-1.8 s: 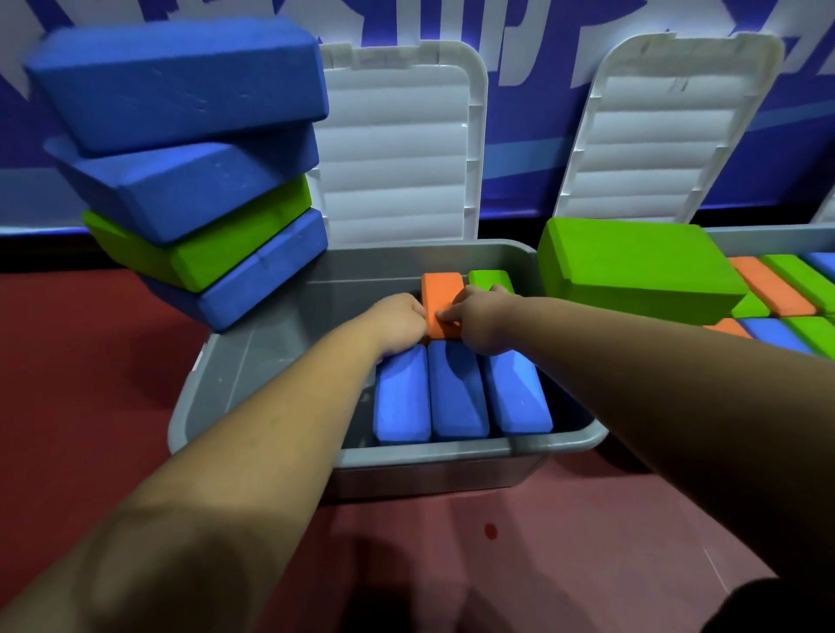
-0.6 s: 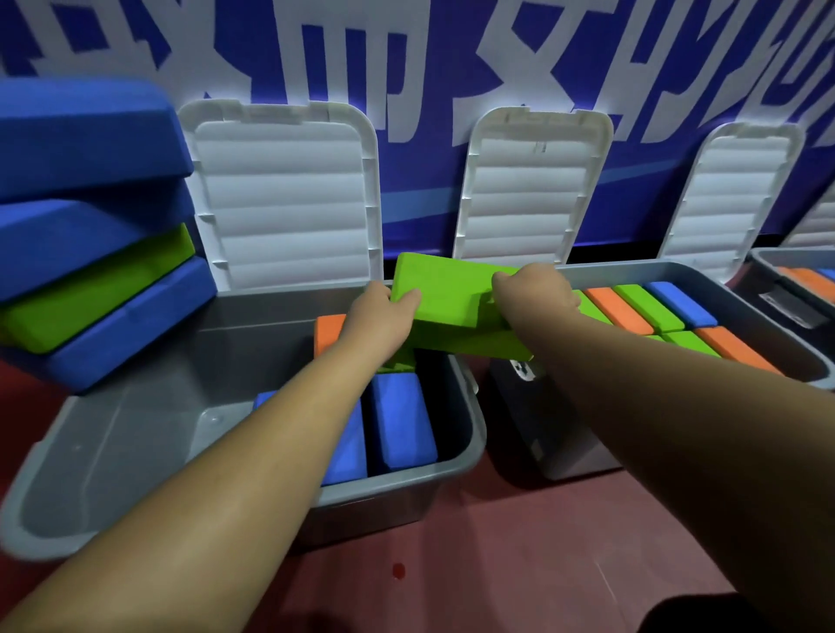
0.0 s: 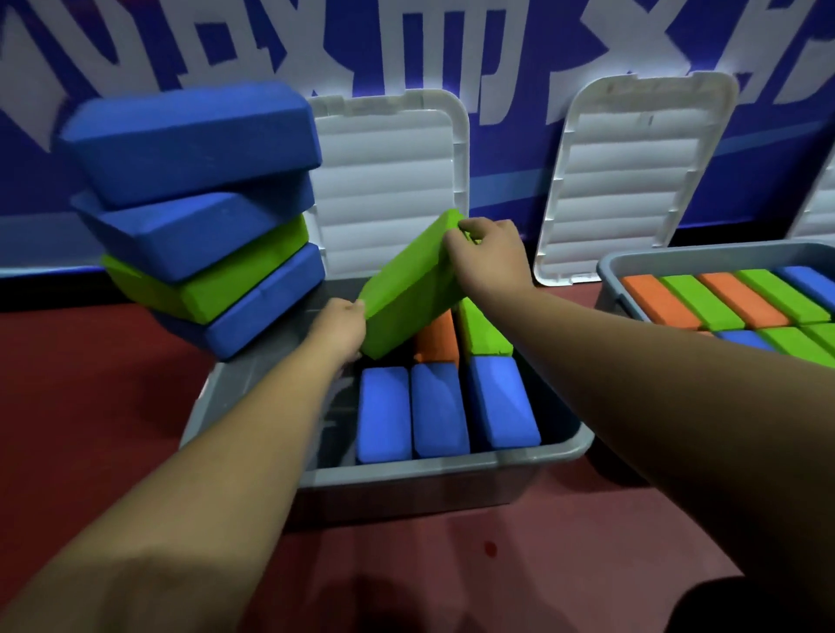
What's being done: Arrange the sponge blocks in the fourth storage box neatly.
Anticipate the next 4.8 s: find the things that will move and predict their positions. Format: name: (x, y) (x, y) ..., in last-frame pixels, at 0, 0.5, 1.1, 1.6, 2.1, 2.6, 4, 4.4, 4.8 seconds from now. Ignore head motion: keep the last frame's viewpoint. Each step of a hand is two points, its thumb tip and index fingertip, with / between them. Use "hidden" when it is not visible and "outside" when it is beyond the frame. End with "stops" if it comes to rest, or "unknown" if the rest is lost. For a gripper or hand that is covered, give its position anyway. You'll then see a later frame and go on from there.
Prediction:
green sponge block: (412, 285) (375, 313) (361, 335) (350, 328) stops
blue sponge block: (193, 140) (193, 140) (193, 140) (193, 140) (193, 140) (193, 140) (224, 127) (383, 148) (394, 267)
left hand: (366, 303)/(369, 317) (375, 345)/(382, 358) (380, 370)/(387, 369) (397, 376)/(398, 377) (397, 379)/(389, 376) (327, 305)/(340, 316) (123, 143)/(72, 124) (263, 139)/(249, 155) (344, 319)/(319, 296)
right hand: (450, 232)/(458, 225) (392, 292)/(389, 285) (408, 341)/(387, 331) (428, 345)/(411, 326) (427, 348)/(415, 331) (376, 284)/(370, 297) (301, 132)/(322, 120) (472, 146)/(469, 171) (438, 234)/(443, 246)

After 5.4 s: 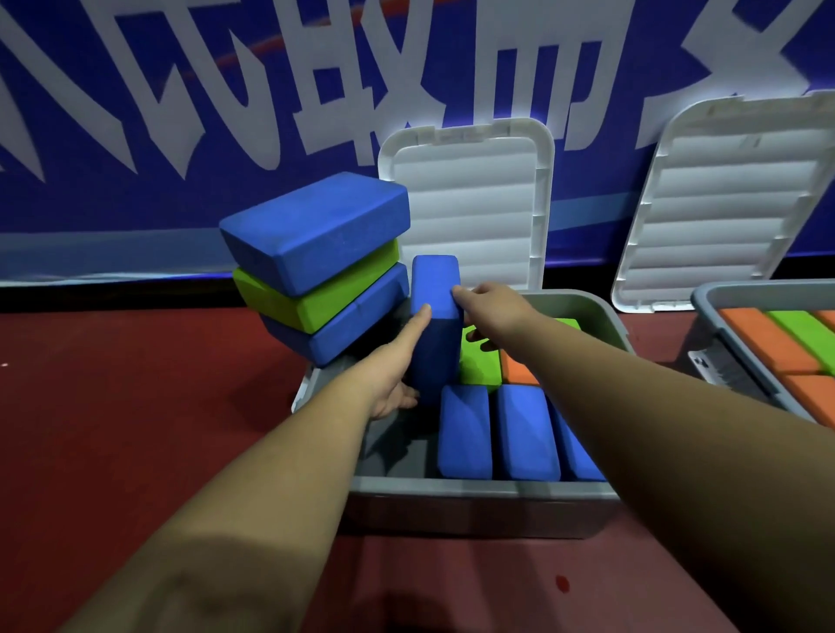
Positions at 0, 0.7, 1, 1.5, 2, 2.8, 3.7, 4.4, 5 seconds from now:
blue sponge block: (436, 320) (432, 349) (429, 350) (418, 358) stops
blue sponge block: (316, 228) (316, 228) (316, 228) (316, 228) (317, 218) (420, 269) (411, 389) (428, 430) (426, 432)
left hand: (437, 305)/(437, 335) (426, 378)/(422, 382) (426, 381)/(422, 385) (357, 256)/(372, 261) (338, 285)/(299, 228) (404, 331)/(363, 281) (393, 341)/(419, 388) (430, 425)/(407, 392) (414, 397)/(407, 396)
right hand: (455, 287)/(460, 315) (458, 364)/(439, 350) (468, 360)/(442, 355) (427, 274)/(410, 279) (407, 264)/(400, 267) (474, 221)/(460, 255) (412, 324)/(412, 337) (422, 404)/(452, 388) (421, 347)/(435, 354)

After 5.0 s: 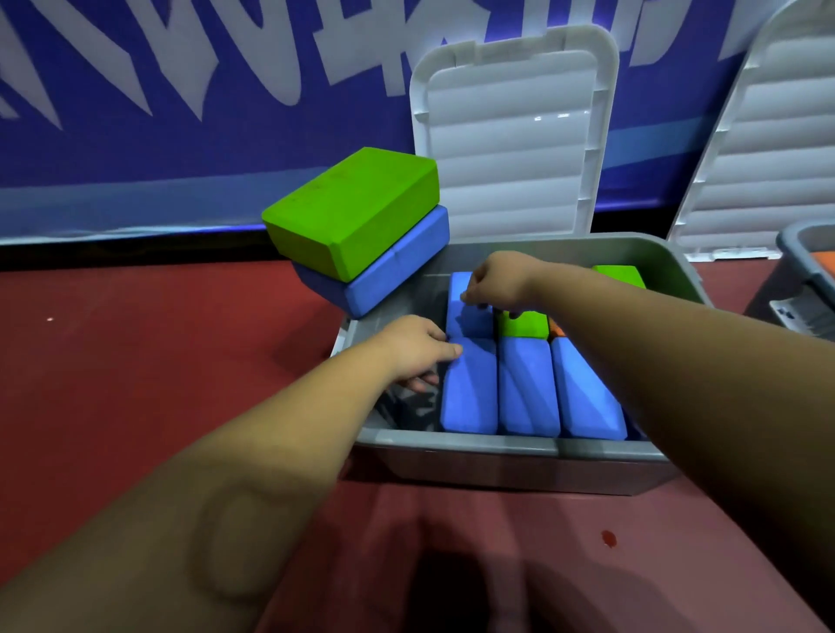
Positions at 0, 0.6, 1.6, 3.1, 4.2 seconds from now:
green sponge block: (352, 209) (341, 196) (437, 258) (404, 389) (408, 387)
blue sponge block: (381, 271) (381, 271) (381, 271) (381, 271) (351, 238)
left hand: (460, 351)/(452, 350) (371, 283)/(341, 199) (418, 359)/(387, 303) (380, 387)/(378, 385) (434, 276)/(437, 252)
right hand: (467, 298)/(481, 305) (439, 251)/(442, 262) (484, 173)/(465, 203) (403, 352)/(420, 346) (432, 270)/(420, 238)

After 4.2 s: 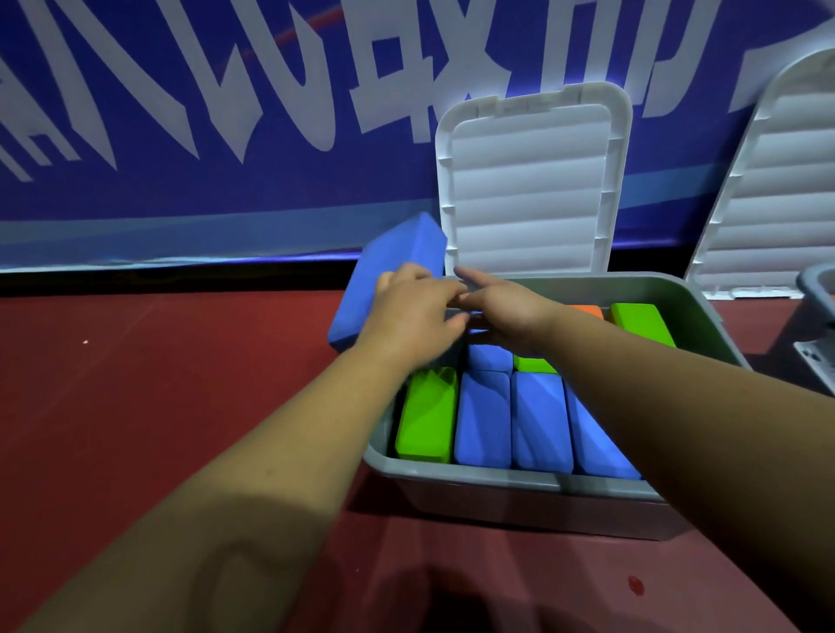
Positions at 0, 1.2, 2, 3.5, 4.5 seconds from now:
blue sponge block: (385, 277) (418, 264) (440, 314) (441, 326) (441, 326)
left hand: (459, 312)/(462, 289) (414, 229)/(417, 237) (424, 301)/(426, 294) (516, 361)/(492, 326) (610, 335)/(589, 335)
right hand: (457, 306)/(445, 275) (453, 223)/(441, 230) (455, 292)/(473, 304) (571, 334)/(568, 326) (744, 332)/(761, 354)

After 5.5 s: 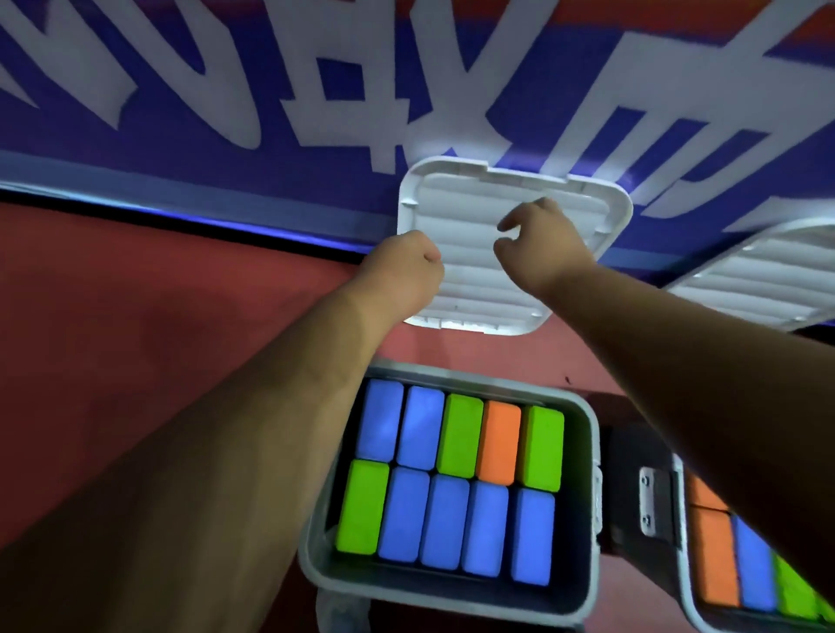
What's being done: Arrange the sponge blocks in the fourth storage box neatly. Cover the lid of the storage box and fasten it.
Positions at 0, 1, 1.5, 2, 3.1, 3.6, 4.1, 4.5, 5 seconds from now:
white plastic box lid: (496, 248) (473, 333) (430, 409) (452, 463) (456, 465) (458, 465) stops
left hand: (428, 263)/(439, 261) (390, 321)/(385, 333) (367, 449)/(359, 437) (465, 590)/(470, 626) (312, 530)/(296, 511) (342, 478)/(302, 465) (337, 475)/(321, 473) (372, 495)/(364, 471) (564, 515)/(562, 466)
right hand: (506, 239)/(504, 224) (462, 351)/(448, 338) (469, 571)/(462, 499) (500, 564)/(495, 523) (361, 522)/(356, 469) (371, 518)/(367, 465) (368, 512)/(363, 460) (459, 489)/(457, 459) (586, 515)/(621, 488)

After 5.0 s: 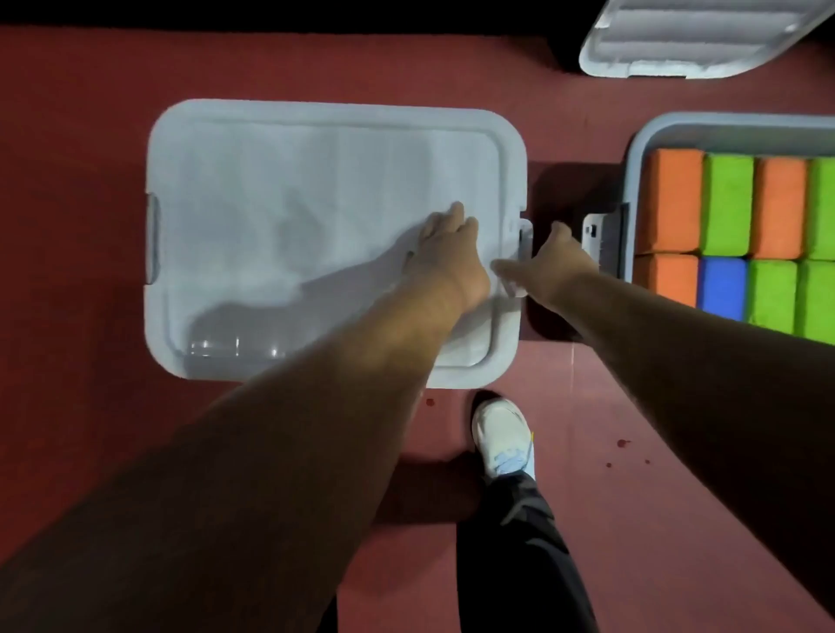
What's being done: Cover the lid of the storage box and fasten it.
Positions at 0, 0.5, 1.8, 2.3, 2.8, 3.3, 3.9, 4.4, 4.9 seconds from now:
white plastic box lid: (698, 35) (698, 35) (698, 35) outside (774, 52) (669, 148) (635, 167) (692, 187) (722, 210)
left hand: (469, 270)/(471, 216) (475, 302)/(469, 220) outside outside outside outside outside (700, 164)/(649, 128) (662, 304)/(614, 267)
right hand: (497, 266)/(552, 237) (507, 260)/(516, 275) outside outside outside outside outside outside (753, 241)/(745, 221)

